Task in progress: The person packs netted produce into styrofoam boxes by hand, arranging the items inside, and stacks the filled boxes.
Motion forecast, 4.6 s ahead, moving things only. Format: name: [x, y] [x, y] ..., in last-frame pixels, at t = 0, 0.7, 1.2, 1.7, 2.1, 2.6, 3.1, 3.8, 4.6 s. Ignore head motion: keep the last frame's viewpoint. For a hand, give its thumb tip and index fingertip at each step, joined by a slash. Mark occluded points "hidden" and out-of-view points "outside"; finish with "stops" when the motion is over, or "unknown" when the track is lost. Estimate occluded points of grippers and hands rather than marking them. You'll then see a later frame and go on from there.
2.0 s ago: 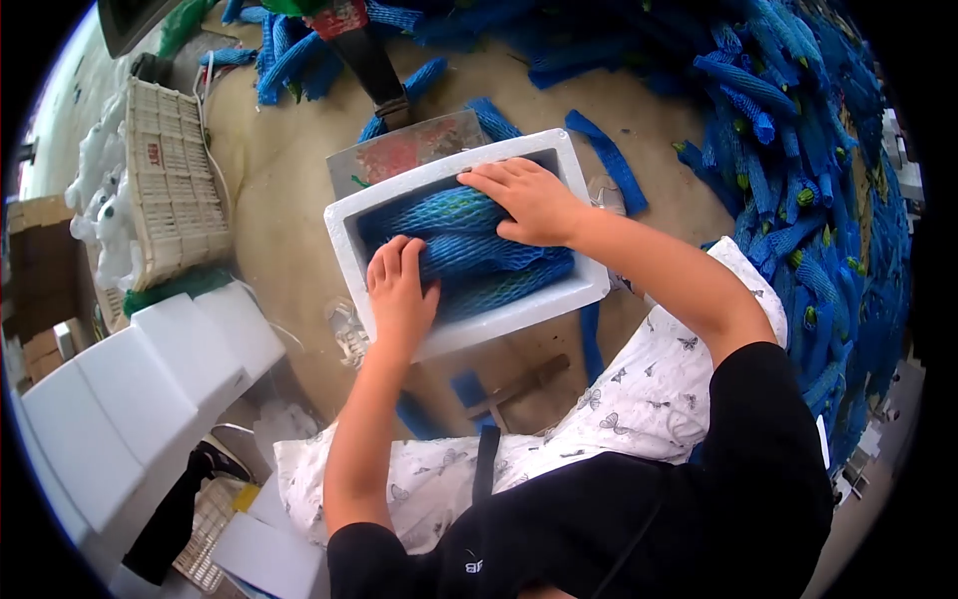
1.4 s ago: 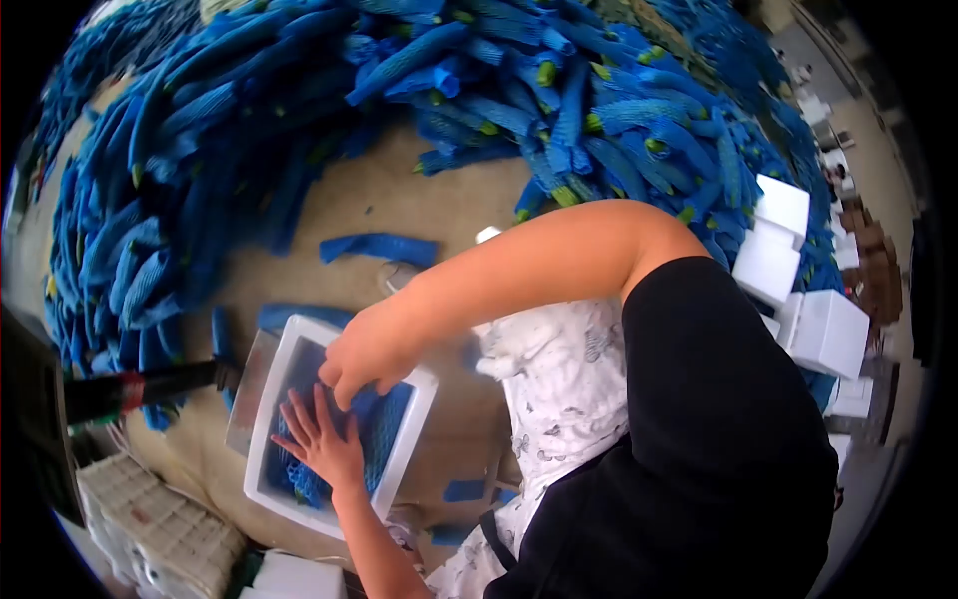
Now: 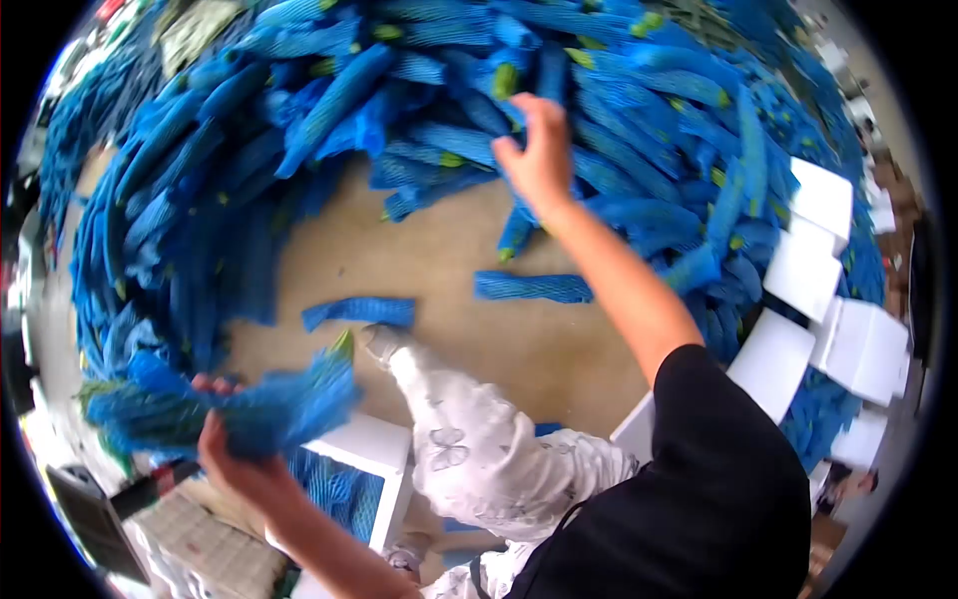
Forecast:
blue-netted gourd with exposed green tip: [225, 407] [335, 521] [330, 548] [306, 564] [334, 544] outside hidden hidden hidden
blue-netted gourd: [548, 97] [278, 357] [217, 551] [191, 520] [203, 531] [324, 551] outside [366, 574] [350, 541]
blue-netted gourd: [534, 286] [534, 286] [534, 286] [534, 286] [534, 286] [534, 286] [534, 286] [498, 281] [275, 567]
left hand: [213, 419]/[201, 382] [352, 539]/[322, 514] [340, 554]/[316, 536] [327, 581]/[294, 573] [339, 561]/[311, 547] outside outside [398, 564]/[391, 562] [368, 542]/[337, 531]
right hand: [492, 157]/[517, 115] [363, 376]/[317, 334] [265, 566]/[223, 539] [241, 531]/[200, 517] [251, 539]/[210, 528] [326, 540]/[319, 518] outside/[353, 592] [531, 286]/[526, 268] [306, 555]/[264, 561]

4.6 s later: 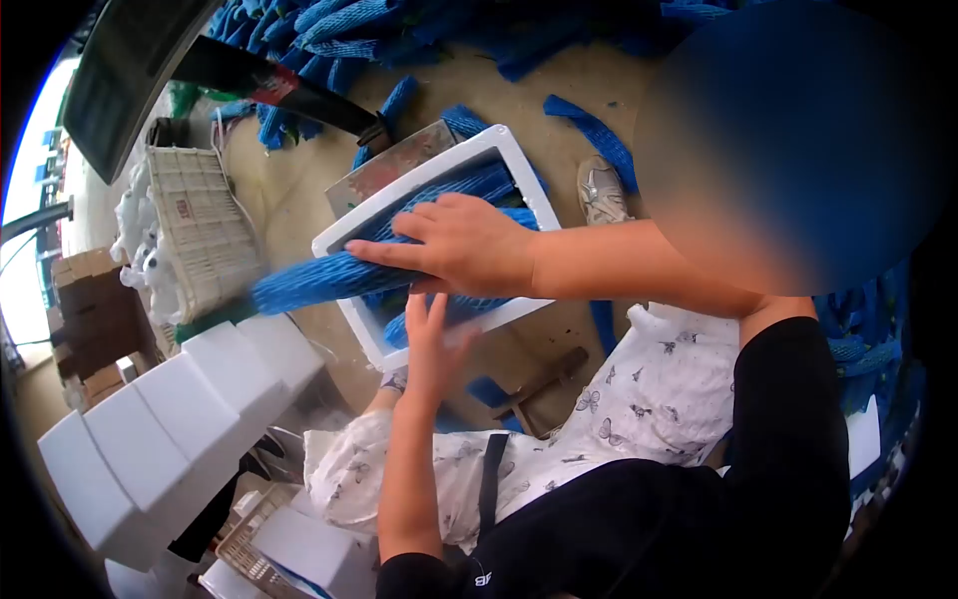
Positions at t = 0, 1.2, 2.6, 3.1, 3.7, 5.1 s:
white styrofoam box: [442, 247] [454, 261] [468, 227] [276, 494] outside hidden
blue-netted gourd: [382, 270] [416, 284] [427, 286] [427, 286] [427, 286] hidden
left hand: [457, 330]/[445, 291] [377, 330]/[332, 297] [383, 310]/[344, 305] [273, 589]/[237, 587] outside [460, 353]/[449, 335]
right hand: [417, 287]/[355, 252] [392, 309]/[358, 301] [543, 219]/[553, 181] [296, 543]/[292, 520] outside [509, 300]/[500, 288]

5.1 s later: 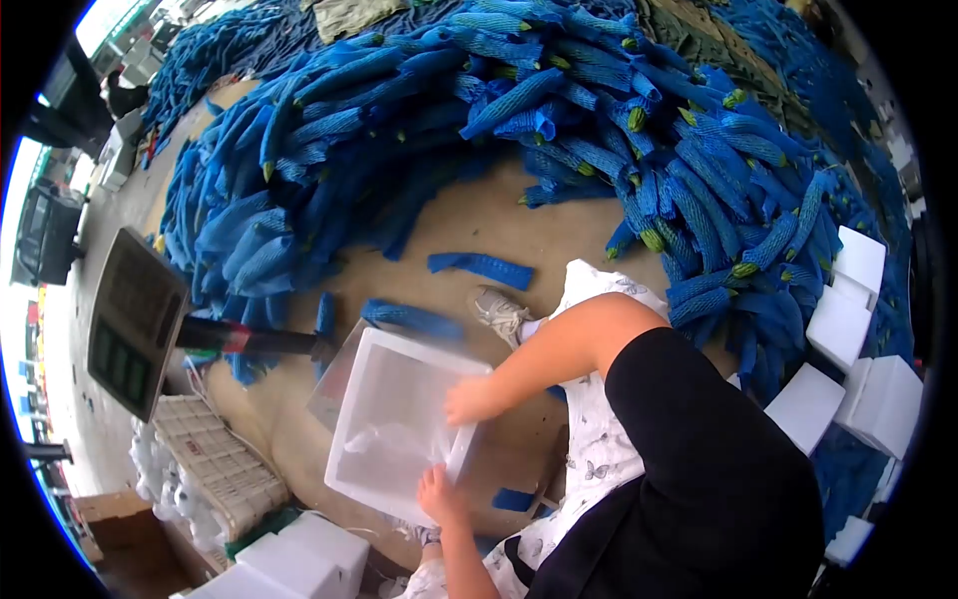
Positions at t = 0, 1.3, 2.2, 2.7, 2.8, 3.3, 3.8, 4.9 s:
white styrofoam box: [407, 424] [426, 420] stops
blue-netted gourd: [512, 102] [531, 87] [383, 436] [400, 421] [399, 416] [402, 412] [392, 432] hidden
pair of blue-netted gourds: hidden hidden hidden hidden hidden [500, 120] [557, 127] [385, 434]
left hand: [458, 476]/[441, 467] [438, 442]/[397, 424] [437, 450]/[416, 435] [421, 455]/[403, 443] [415, 445]/[400, 434] [425, 420]/[420, 422] [427, 425]/[424, 429] [409, 490]/[392, 474]
right hand: [470, 421]/[459, 416] [544, 115]/[558, 97] [408, 414]/[389, 407] [425, 394]/[405, 390] [422, 386]/[410, 383] [408, 304]/[396, 299] [536, 117]/[562, 105] [400, 416]/[392, 415]

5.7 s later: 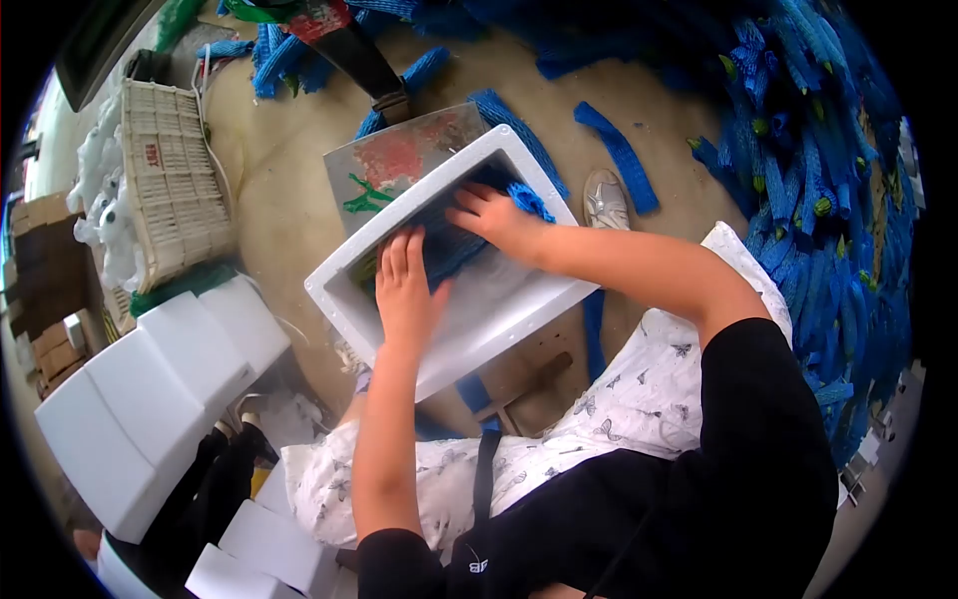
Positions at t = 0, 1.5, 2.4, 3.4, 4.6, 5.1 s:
blue-netted gourd: hidden [783, 113] [672, 218] [465, 291] [451, 278] [450, 285]
blue-netted gourd: hidden hidden hidden hidden [704, 49] [648, 133]
left hand: [440, 284]/[417, 237] [490, 252]/[480, 199] [496, 225]/[498, 183] [432, 337]/[416, 300] [496, 287]/[484, 254] [495, 288]/[475, 265]
right hand: [473, 231]/[452, 218] [763, 128]/[775, 111] [660, 243]/[689, 227] [499, 280]/[467, 264] [669, 47]/[672, 26] [687, 103]/[695, 78]

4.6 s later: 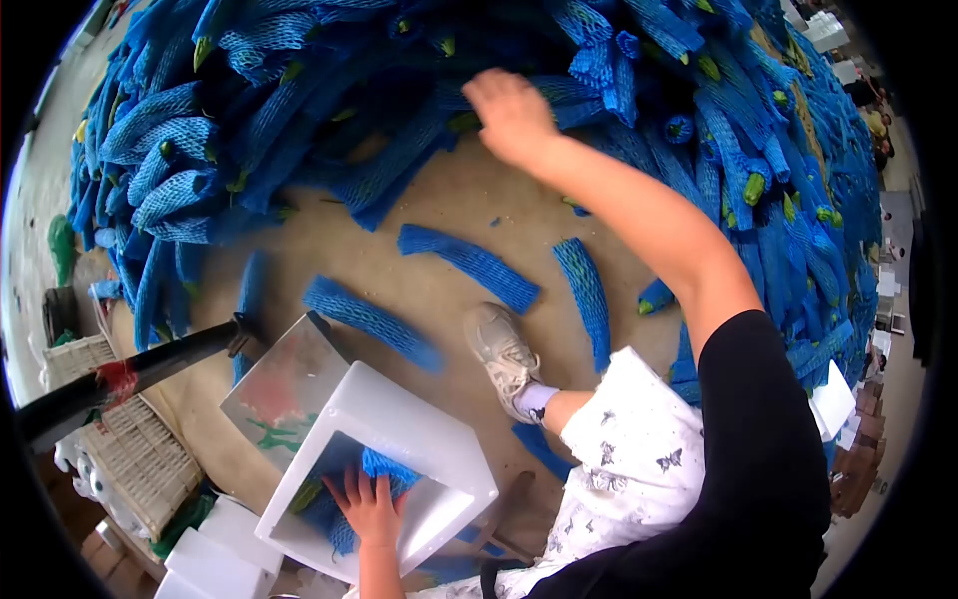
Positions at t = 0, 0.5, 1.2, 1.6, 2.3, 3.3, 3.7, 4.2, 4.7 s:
blue-netted gourd: [527, 94] [496, 239] stops
blue-netted gourd: hidden [570, 115] outside [391, 548] [390, 515] [380, 514] [384, 512] [381, 511] [375, 512]
blue-netted gourd with exposed green tip: hidden hidden hidden hidden [580, 30] [588, 269] [467, 319] stops
blue-netted gourd: hidden hidden hidden hidden hidden [554, 266] [527, 287] [531, 326] [568, 355]
left hand: [405, 491]/[378, 474] [405, 491]/[378, 481] [326, 557]/[304, 546] [383, 548]/[364, 535] [424, 516]/[404, 483] [426, 512]/[404, 483] stops
right hand: [483, 118]/[471, 88] [536, 177]/[532, 139] outside [419, 538]/[409, 525] [578, 53]/[598, 64] [581, 347]/[589, 316] [506, 339]/[543, 291] [562, 298]/[572, 275] [582, 393]/[598, 354]

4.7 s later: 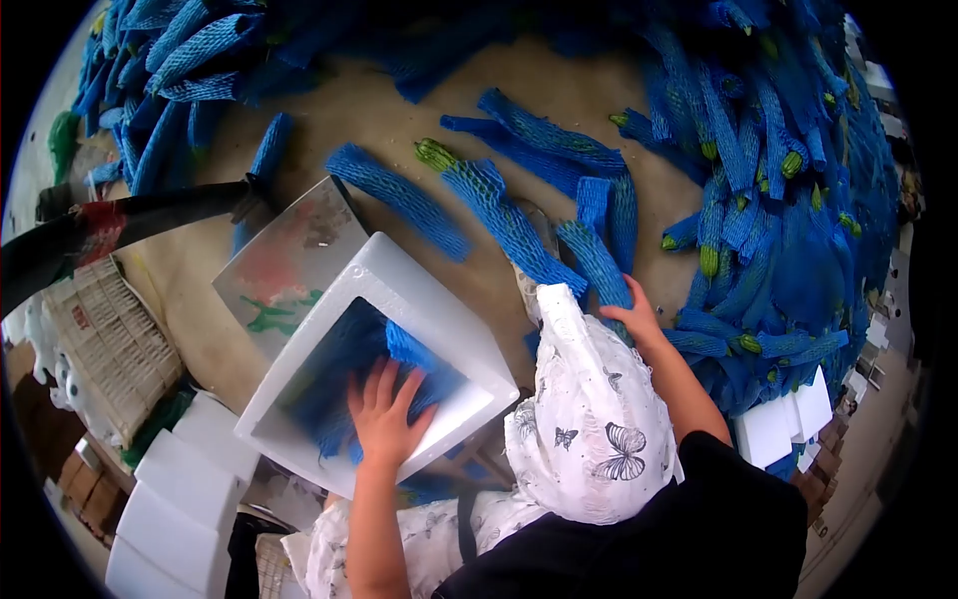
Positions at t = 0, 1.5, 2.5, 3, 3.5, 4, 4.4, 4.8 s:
blue-netted gourd: [623, 217] [623, 217] [623, 217] [623, 217] [623, 217] [615, 234] [598, 230] [598, 230]
blue-netted gourd: [374, 407] [377, 523] hidden hidden hidden hidden hidden hidden
blue-netted gourd with exposed green tip: [497, 217] [351, 471] [383, 440] [397, 423] [417, 421] stops
blue-netted gourd: [596, 267] [290, 493] [317, 439] [381, 385] [369, 371] [366, 400] [382, 416] [372, 438]
blue-netted gourd: hidden hidden hidden hidden [673, 138] [673, 138] [668, 163] [663, 206]
left hand: [426, 407]/[415, 374] [340, 514]/[302, 544] [343, 488]/[311, 472] [333, 435]/[323, 411] [363, 407]/[335, 380] [392, 387]/[359, 358] [405, 409]/[379, 392] [404, 422]/[390, 412]
right hand: [602, 310]/[621, 276] [436, 500]/[324, 480] [423, 425]/[379, 412] [442, 428]/[400, 397] [647, 124]/[644, 91] [596, 239]/[619, 212] [631, 162]/[625, 153] [769, 189]/[764, 151]

